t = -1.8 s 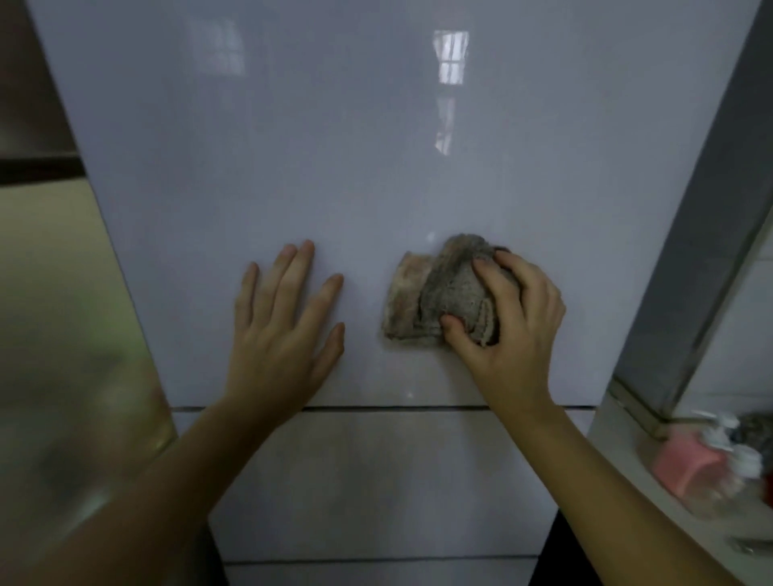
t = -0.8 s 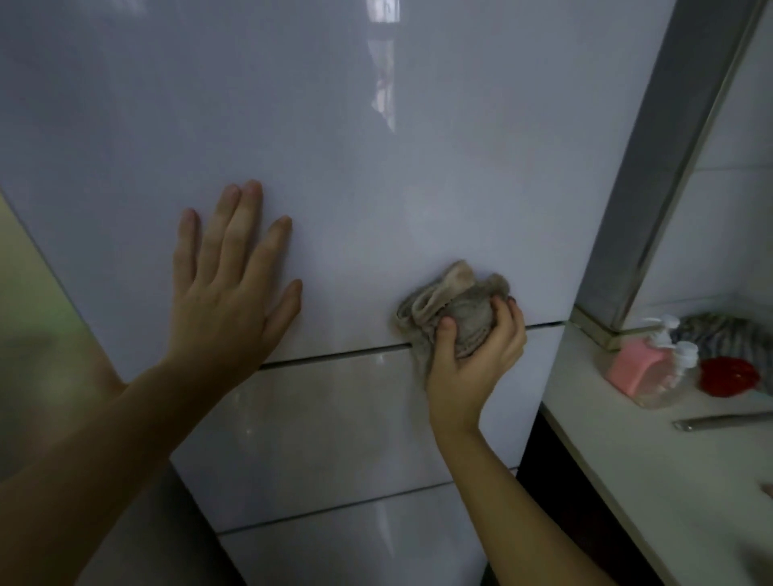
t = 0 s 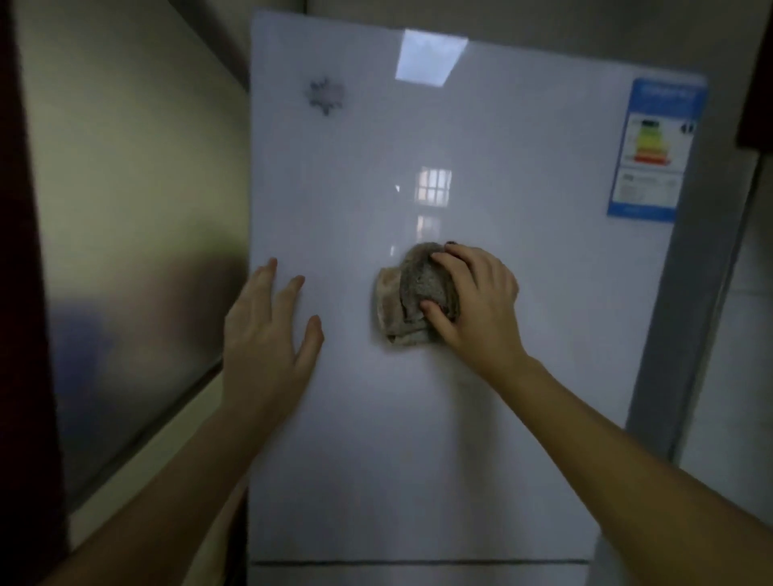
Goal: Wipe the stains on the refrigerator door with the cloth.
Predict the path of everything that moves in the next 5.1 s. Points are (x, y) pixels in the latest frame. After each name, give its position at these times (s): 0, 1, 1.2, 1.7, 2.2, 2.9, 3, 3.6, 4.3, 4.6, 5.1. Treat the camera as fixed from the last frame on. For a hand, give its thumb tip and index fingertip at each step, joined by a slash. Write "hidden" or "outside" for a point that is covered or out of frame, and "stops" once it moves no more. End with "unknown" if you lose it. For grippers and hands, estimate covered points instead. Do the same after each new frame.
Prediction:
gray-brown cleaning cloth: (419, 296) (291, 67) (270, 218) (350, 180) (487, 121) (536, 183) (524, 282) (603, 253) (609, 235) (547, 439) (537, 257)
left hand: (312, 317)/(294, 279) (327, 319)/(311, 275) (327, 318)/(310, 273) (327, 318)/(311, 274) (330, 315)/(306, 274) (439, 300)/(420, 256) (447, 305)/(427, 260) (450, 304)/(426, 260) (495, 318)/(487, 275) (467, 343)/(454, 300) (410, 337)/(391, 295)
right hand: (426, 299)/(438, 256) (300, 80)/(312, 29) (280, 219)/(270, 177) (360, 186)/(362, 140) (493, 132)/(511, 88) (545, 187)/(556, 141) (532, 287)/(534, 249) (610, 255)/(624, 220) (617, 238)/(633, 200) (551, 441)/(539, 413) (545, 258)/(557, 221)

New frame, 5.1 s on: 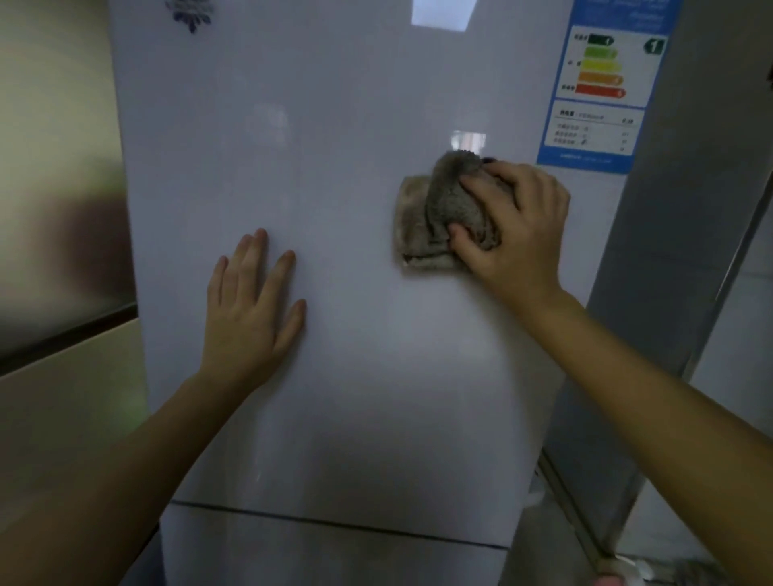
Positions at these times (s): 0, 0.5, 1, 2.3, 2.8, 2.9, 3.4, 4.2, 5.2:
gray-brown cleaning cloth: (447, 214) (371, 380) (322, 360) (227, 228) (185, 432) (183, 422) (191, 486) (210, 511) (320, 362)
left hand: (297, 297)/(280, 250) (265, 301)/(249, 253) (228, 307)/(210, 262) (183, 400)/(169, 363) (157, 502)/(141, 464) (169, 517)/(154, 477) (187, 534)/(170, 495) (169, 557)/(158, 514) (265, 427)/(257, 384)
right hand: (455, 215)/(472, 171) (379, 377)/(374, 347) (336, 360)/(330, 331) (238, 235)/(240, 189) (196, 429)/(186, 403) (194, 419)/(185, 390) (201, 479)/(198, 456) (220, 503)/(213, 480) (331, 368)/(343, 333)

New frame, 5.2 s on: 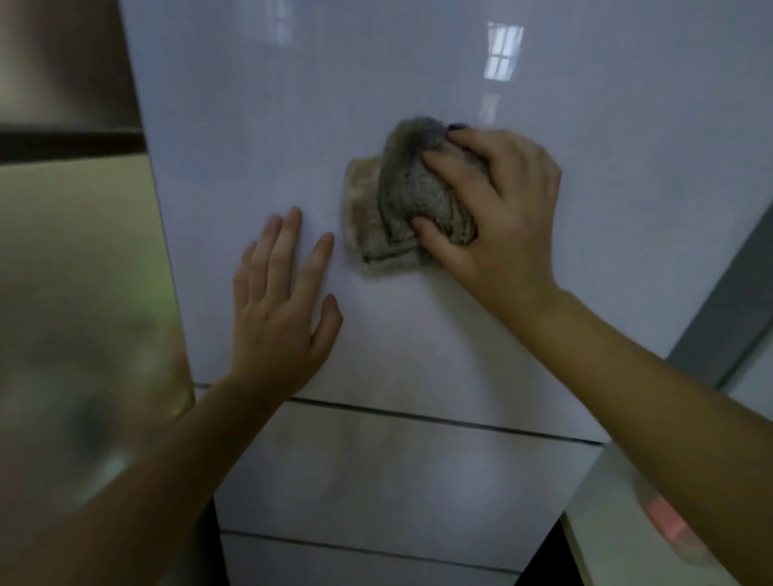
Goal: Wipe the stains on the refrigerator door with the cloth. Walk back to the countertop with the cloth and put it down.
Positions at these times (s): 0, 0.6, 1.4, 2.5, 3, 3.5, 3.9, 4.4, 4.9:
gray-brown cleaning cloth: (408, 196) (507, 318) (537, 403) (600, 294) (489, 158) outside (362, 149) (393, 179) outside
left hand: (327, 292)/(316, 233) (400, 286)/(392, 226) (447, 257)/(436, 194) (445, 266)/(439, 196) (385, 171)/(360, 92) (313, 113)/(273, 28) (307, 117)/(266, 28) (303, 128)/(273, 43) outside
right hand: (424, 204)/(444, 151) (520, 318)/(527, 279) (547, 394)/(536, 377) (610, 308)/(627, 250) (511, 179)/(521, 103) outside (385, 165)/(382, 90) (423, 179)/(418, 138) outside

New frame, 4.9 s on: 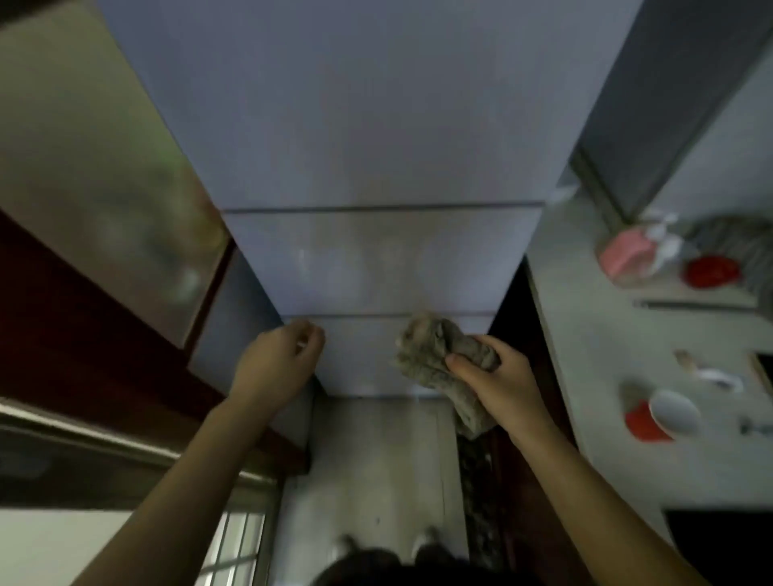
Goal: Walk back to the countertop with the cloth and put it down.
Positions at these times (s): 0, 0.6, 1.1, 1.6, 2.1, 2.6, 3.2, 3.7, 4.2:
gray-brown cleaning cloth: (444, 362) outside outside outside hidden hidden hidden hidden hidden
left hand: (319, 330)/(314, 349) (321, 488)/(303, 504) outside outside outside unknown
right hand: (448, 359)/(453, 349) outside outside outside unknown

